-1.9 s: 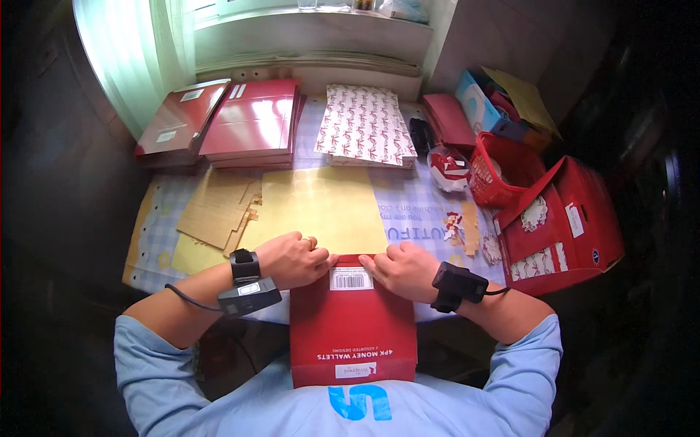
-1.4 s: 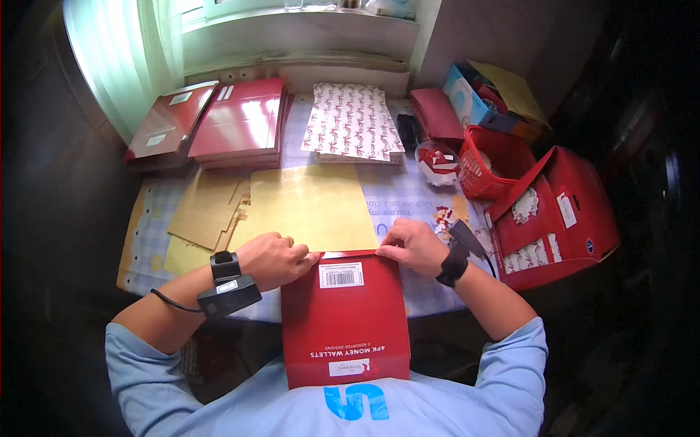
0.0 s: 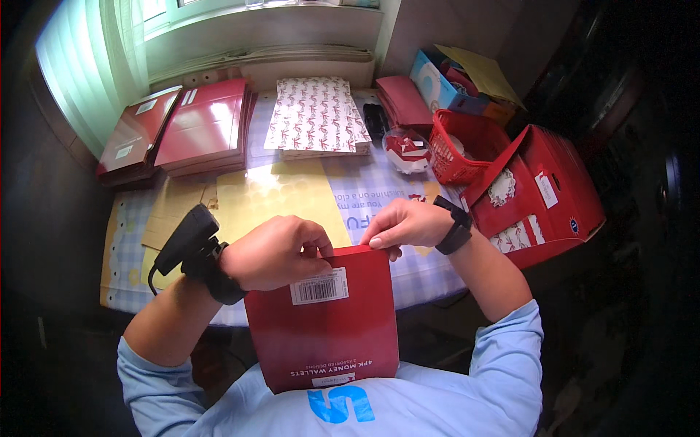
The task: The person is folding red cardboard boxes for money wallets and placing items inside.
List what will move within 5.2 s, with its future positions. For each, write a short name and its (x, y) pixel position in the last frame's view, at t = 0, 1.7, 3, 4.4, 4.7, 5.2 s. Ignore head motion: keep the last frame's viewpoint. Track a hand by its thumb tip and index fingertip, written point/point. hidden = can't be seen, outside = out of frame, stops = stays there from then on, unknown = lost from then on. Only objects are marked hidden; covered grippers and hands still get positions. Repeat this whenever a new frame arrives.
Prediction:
red cardboard money wallet box: (325, 321) (344, 313) (345, 311) (345, 311) (346, 310) (323, 301)
left hand: (324, 269)/(324, 257) (303, 250)/(295, 262) (278, 256)/(277, 263) (283, 278)/(289, 256) (293, 270)/(291, 255) (260, 248)/(262, 238)
right hand: (370, 242)/(362, 248) (336, 257)/(334, 246) (306, 270)/(305, 257) (308, 262)/(310, 252) (309, 262)/(312, 253) (359, 242)/(353, 224)

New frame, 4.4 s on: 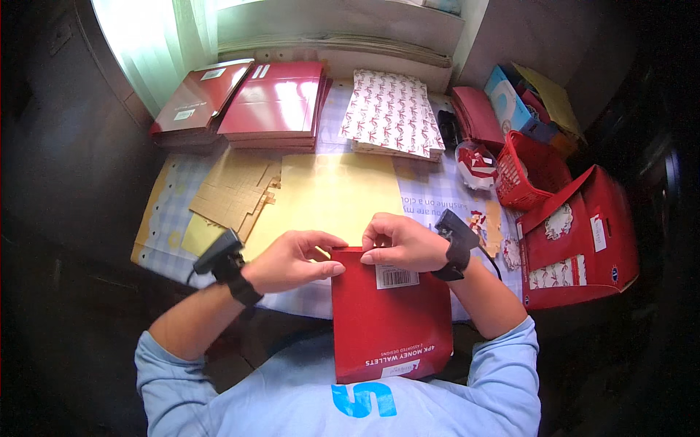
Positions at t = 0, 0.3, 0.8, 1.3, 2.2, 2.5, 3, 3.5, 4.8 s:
red cardboard money wallet box: (392, 315) (393, 314) (373, 301) (369, 316) (372, 315) (370, 313) (386, 200) (366, 225) (365, 226)
left hand: (338, 270)/(347, 249) (350, 265)/(351, 249) (321, 237)/(324, 227) (330, 261)/(329, 247) (335, 266)/(341, 255) (330, 262)/(334, 252) (307, 303)/(322, 289) (333, 295)/(340, 274) (304, 290)/(317, 277)
right hand: (366, 259)/(369, 249) (367, 259)/(372, 251) (421, 249)/(418, 229) (420, 277)/(416, 260) (424, 274)/(421, 262) (427, 278)/(424, 266) (476, 289)/(482, 284) (400, 293)/(396, 278) (393, 297)/(379, 281)

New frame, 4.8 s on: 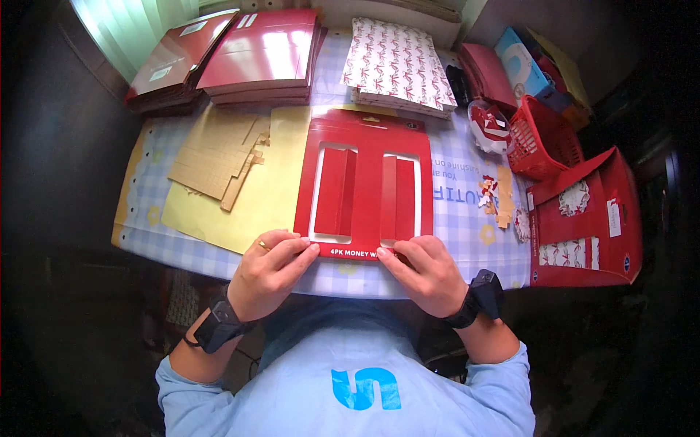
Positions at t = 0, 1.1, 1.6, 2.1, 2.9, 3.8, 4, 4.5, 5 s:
red cardboard money wallet box: (367, 188) (367, 189) (367, 189) (386, 188) (372, 292) (371, 300) stops
left hand: (299, 264)/(314, 248) (336, 281)/(348, 255) (305, 264)/(314, 246) (313, 250)/(333, 241) (342, 230)/(353, 218) (350, 237)/(360, 229) stops
right hand: (399, 269)/(385, 251) (376, 294)/(367, 268) (421, 267)/(417, 247) (466, 258)/(465, 232) (434, 231)/(424, 220) (424, 240)/(416, 233) (421, 213)/(421, 208) (391, 194)/(395, 195) (390, 193)/(394, 190)

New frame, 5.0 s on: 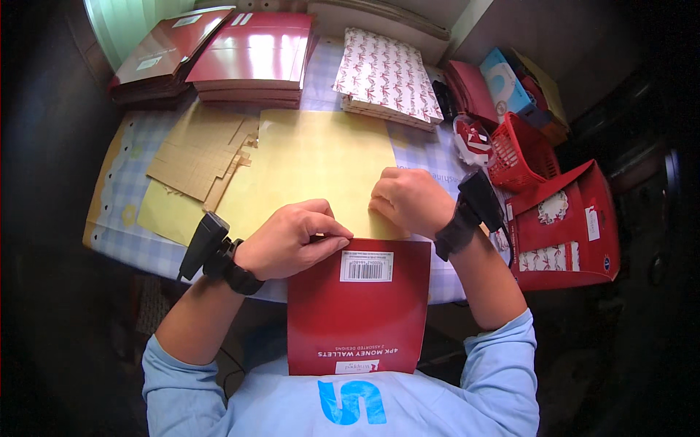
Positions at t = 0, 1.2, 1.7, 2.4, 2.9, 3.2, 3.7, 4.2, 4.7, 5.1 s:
red cardboard money wallet box: (358, 310) (358, 309) (357, 311) (356, 307) (357, 308) (356, 307) (356, 307) (364, 317) (402, 291) (446, 269)
left hand: (341, 243)/(347, 239) (342, 245)/(348, 238) (341, 245)/(347, 239) (340, 246)/(348, 239) (340, 246)/(348, 239) (341, 247)/(349, 239) (340, 247)/(346, 241) (346, 267)/(362, 255) (336, 272)/(361, 255) (303, 249)/(293, 214)
right hand: (376, 201)/(379, 198) (378, 211)/(380, 209) (393, 188)/(393, 189) (392, 244)/(395, 241) (391, 257)/(388, 246) (390, 262)/(383, 245) (384, 260)/(381, 247) (381, 262)/(387, 257) (469, 291)/(463, 245) (478, 336)/(504, 317)

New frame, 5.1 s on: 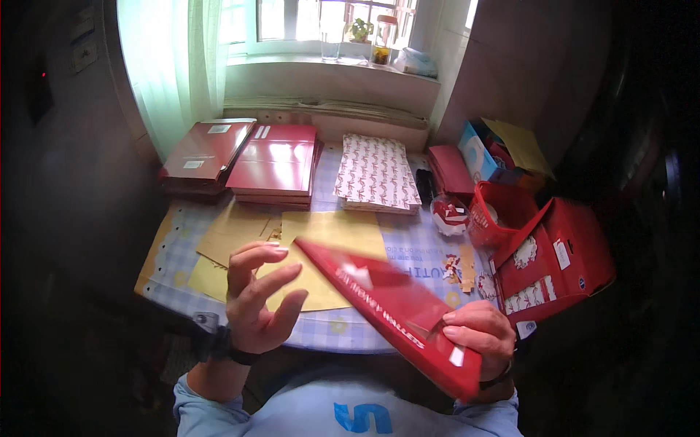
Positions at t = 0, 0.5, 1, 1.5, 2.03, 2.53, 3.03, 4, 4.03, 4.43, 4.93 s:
red cardboard money wallet box: (399, 306) (369, 304) (372, 308) (379, 308) (374, 312) (365, 308) stops
left hand: (305, 291)/(297, 268) (301, 314)/(309, 303) (324, 325)/(324, 307) (311, 314)/(322, 310) (305, 309)/(326, 304) (299, 312)/(304, 306) (319, 309)/(308, 290) (351, 331)/(354, 284) (352, 332)/(354, 285) (350, 330)/(347, 284) (347, 330)/(346, 284)
right hand: (436, 355)/(447, 336) (369, 357)/(367, 341) (422, 321)/(434, 295) (436, 309)/(446, 278) (430, 315)/(440, 285) (427, 312)/(435, 285) (428, 305)/(433, 282) (413, 289)/(412, 268) (413, 288)/(413, 268) (394, 309)/(389, 286) (414, 290)/(418, 274)

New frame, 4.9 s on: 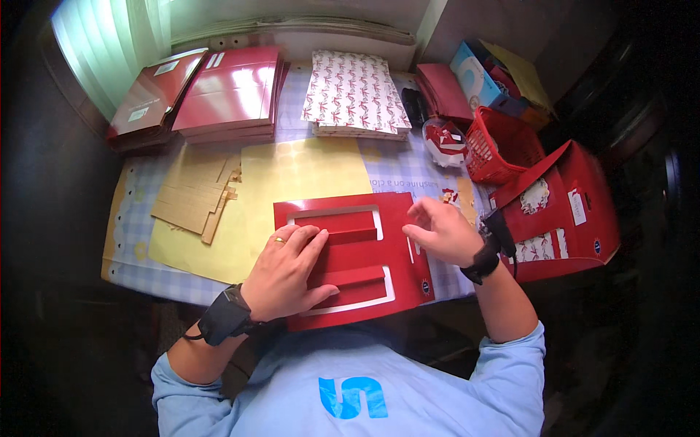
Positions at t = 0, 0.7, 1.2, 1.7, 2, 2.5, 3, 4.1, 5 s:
red cardboard money wallet box: (350, 258) (346, 254) (349, 257) (347, 263) (343, 265) (342, 269) (342, 269) (346, 272) (353, 314)
left hand: (331, 289)/(324, 233) (336, 287)/(332, 227) (339, 286)/(338, 235) (336, 285)/(336, 243) (307, 293)/(317, 252) (308, 277)/(316, 243) (307, 270)/(321, 231) (315, 291)/(334, 257) (338, 344)/(346, 311)
right hand: (406, 234)/(409, 214) (398, 242)/(384, 224) (401, 246)/(390, 221) (358, 281)/(341, 238) (358, 275)/(338, 238) (352, 272)/(332, 236) (346, 274)/(334, 237) (356, 266)/(344, 234) (361, 299)/(367, 294)

